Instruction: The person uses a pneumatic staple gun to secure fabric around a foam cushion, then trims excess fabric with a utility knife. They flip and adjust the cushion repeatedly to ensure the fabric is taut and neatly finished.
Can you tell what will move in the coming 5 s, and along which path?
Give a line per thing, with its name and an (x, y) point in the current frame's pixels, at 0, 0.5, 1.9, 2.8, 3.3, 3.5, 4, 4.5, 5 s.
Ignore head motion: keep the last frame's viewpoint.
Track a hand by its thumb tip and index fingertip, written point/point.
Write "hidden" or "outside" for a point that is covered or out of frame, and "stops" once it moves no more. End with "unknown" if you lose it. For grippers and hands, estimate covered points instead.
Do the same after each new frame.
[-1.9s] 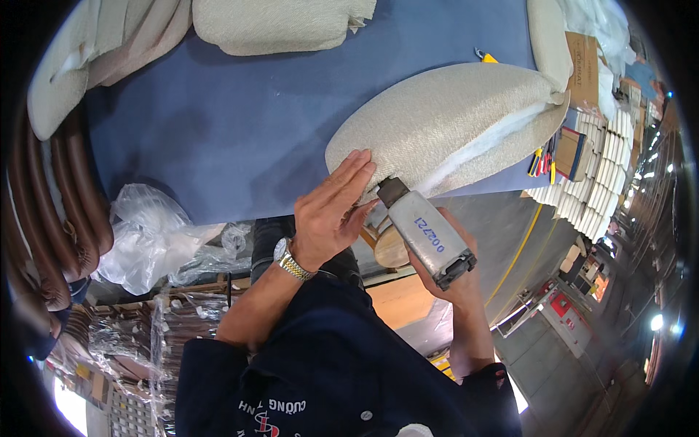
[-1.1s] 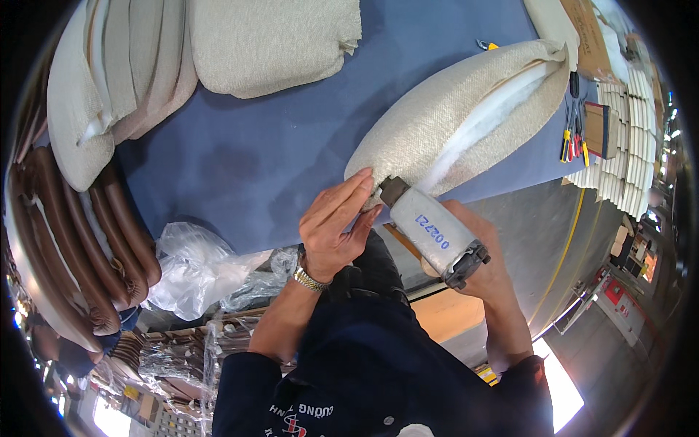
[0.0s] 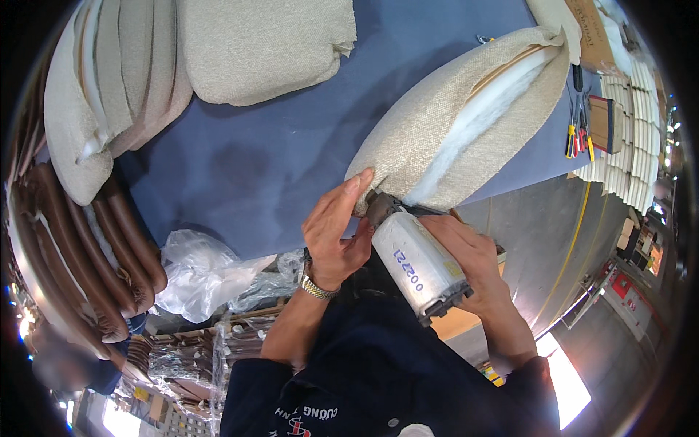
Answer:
beige fabric-covered cushion: (459, 120) (464, 128) (467, 130) (451, 148) (452, 146) (448, 139) (453, 144) stops
silver pneumatic staple gun: (416, 259) (425, 266) (436, 254) (472, 262) (449, 268) (441, 270) (408, 276) (399, 271) (414, 262)
left hand: (361, 216)/(359, 174) (370, 219)/(373, 181) (380, 222)/(366, 180) (389, 220)/(419, 194) (394, 221)/(416, 164) (394, 214)/(409, 157) (403, 217)/(417, 161) (400, 207)/(419, 157) (403, 203)/(419, 152)
right hand: (414, 278)/(416, 220) (420, 282)/(427, 232) (423, 280)/(427, 226) (459, 275)/(468, 259) (439, 279)/(451, 263) (431, 281)/(444, 265) (405, 286)/(414, 272) (393, 283)/(406, 270) (410, 280)/(419, 258)

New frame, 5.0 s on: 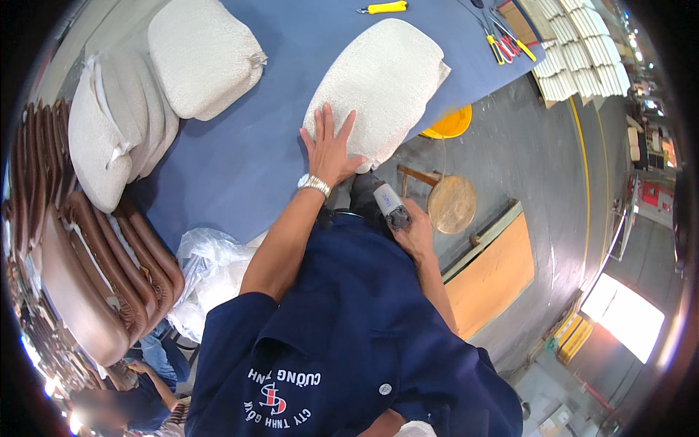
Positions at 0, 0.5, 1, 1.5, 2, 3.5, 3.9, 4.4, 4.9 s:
beige fabric-covered cushion: (375, 90) (366, 97) (382, 89) (377, 72) (354, 63) (353, 47) (353, 49) (351, 55) (353, 57)
silver pneumatic staple gun: (391, 204) (427, 173) (481, 119) (440, 110) (393, 113) (367, 111) (336, 115) (329, 125) (337, 128)
left hand: (361, 159)/(351, 111) (346, 164)/(345, 178) (348, 146)/(373, 156) (335, 138)/(373, 135) (334, 158)/(301, 141) (314, 144)/(299, 118) (312, 146)/(300, 118) (317, 152)/(303, 120) (320, 153)/(307, 122)
right hand: (395, 222)/(394, 198) (433, 191)/(425, 171) (476, 133)/(476, 130) (434, 139)/(435, 124) (388, 139)/(393, 118) (369, 141)/(365, 115) (356, 155)/(342, 115) (352, 164)/(339, 121) (359, 165)/(344, 125)

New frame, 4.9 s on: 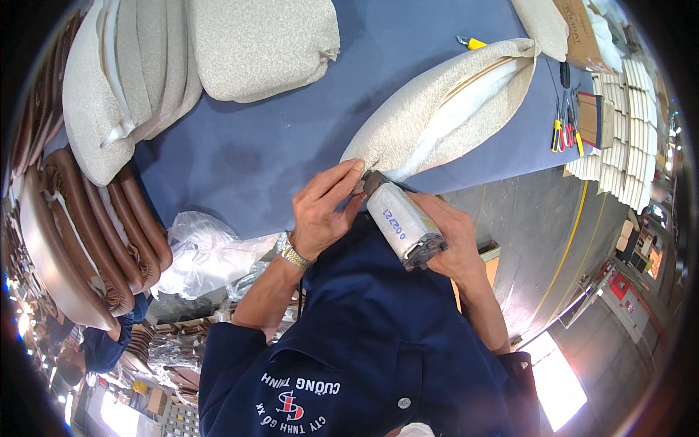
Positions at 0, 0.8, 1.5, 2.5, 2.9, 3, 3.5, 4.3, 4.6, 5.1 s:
beige fabric-covered cushion: (442, 111) (442, 115) (446, 140) (408, 125) (430, 131) (435, 138) (448, 134) (399, 106) (409, 111) (401, 183)
silver pneumatic staple gun: (403, 221) (404, 220) (495, 237) (535, 134) stops
left hand: (360, 195)/(362, 166) (363, 197)/(366, 170) (392, 210)/(392, 176) (321, 169)/(320, 169) (340, 160)/(326, 158) (378, 176)/(340, 159) (417, 196)/(377, 161) (355, 78)/(325, 69) (373, 72)/(347, 65) (368, 125)/(351, 137)
right hand: (399, 243)/(403, 194) (402, 236)/(403, 197) (476, 245)/(488, 228) (501, 103)/(505, 94) (516, 74)/(502, 75) (528, 77)/(509, 74) (512, 82)/(500, 77) (461, 114)/(445, 121) (468, 124)/(447, 120) (487, 169)/(468, 183)

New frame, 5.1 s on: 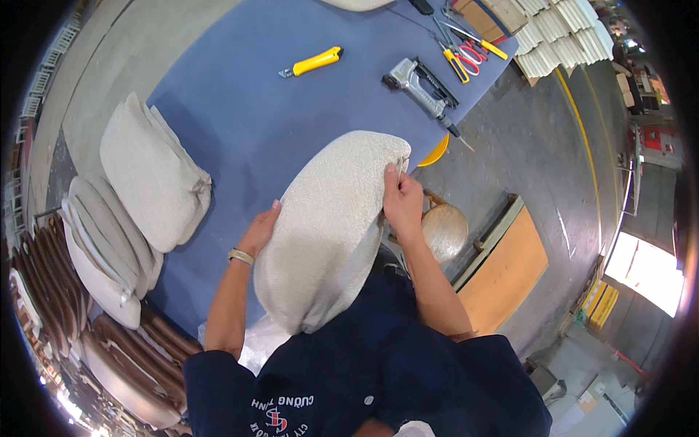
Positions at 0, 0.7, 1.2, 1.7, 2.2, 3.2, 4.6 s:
beige fabric-covered cushion: (328, 227) (335, 232) (340, 223) (338, 225) (353, 225) (351, 225) (362, 225)
silver pneumatic staple gun: (422, 91) (422, 91) (422, 91) (422, 91) (422, 91) (422, 91) (442, 202)
left hand: (278, 199)/(284, 210) (335, 161)/(330, 143) (371, 167)/(371, 139) (324, 158)/(324, 150) (335, 160)/(332, 162) (386, 183)/(372, 144) (393, 199)/(386, 151)
right hand: (388, 165)/(385, 188) (384, 168)/(373, 184) (381, 168)/(366, 190) (392, 197)/(384, 213) (420, 190)/(403, 186) (395, 168)/(386, 191) (434, 221)/(434, 200)

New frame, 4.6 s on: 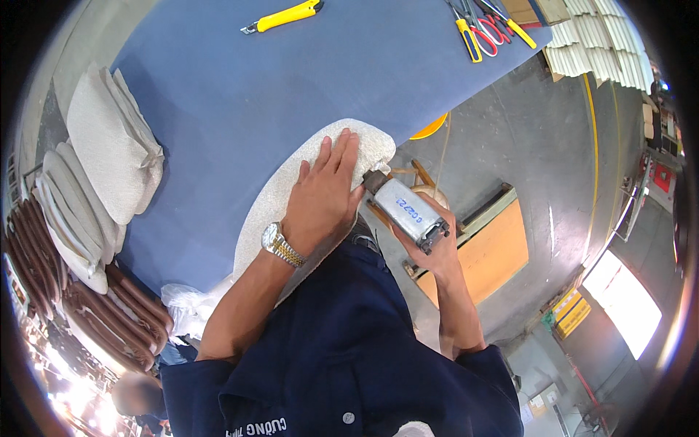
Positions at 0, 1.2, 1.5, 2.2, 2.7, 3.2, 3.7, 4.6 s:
silver pneumatic staple gun: (406, 210) (396, 201) (392, 206) (388, 215) (383, 221) (376, 233) (374, 224) (369, 234)
left hand: (352, 191)/(352, 134) (332, 163)/(333, 133) (342, 197)/(338, 145) (332, 198)/(335, 144) (335, 200)/(335, 145) (340, 208)/(339, 147) (303, 183)/(306, 152) (316, 223)/(312, 166)
right hand: (394, 226)/(400, 202) (378, 221)/(393, 193) (376, 224)/(385, 196) (376, 237)/(382, 205) (371, 241)/(377, 212) (366, 246)/(370, 220) (367, 235)/(370, 211) (360, 245)/(364, 217)

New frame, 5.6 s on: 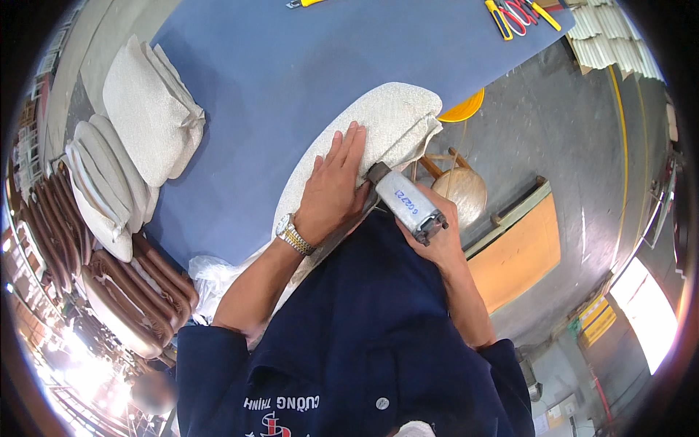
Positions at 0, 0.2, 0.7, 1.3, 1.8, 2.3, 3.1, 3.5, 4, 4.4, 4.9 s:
silver pneumatic staple gun: (407, 203) (404, 208) (402, 206) (402, 202) (398, 213) (392, 219) (393, 221) (392, 218) (385, 232) (378, 236) (374, 237)
left hand: (361, 186)/(359, 130) (358, 187)/(358, 130) (354, 179)/(350, 126) (352, 198)/(345, 142) (352, 197)/(345, 143) (350, 198)/(345, 144) (322, 180)/(319, 138) (337, 204)/(332, 159) (341, 216)/(330, 164) stops
right hand: (397, 219)/(402, 193) (396, 226)/(400, 198) (394, 219)/(397, 194) (393, 218)/(397, 194) (387, 227)/(391, 205) (385, 233)/(386, 205) (384, 235)/(382, 203) (380, 229)/(379, 187) (374, 244)/(375, 202) (370, 247)/(369, 203) (366, 251)/(364, 205)

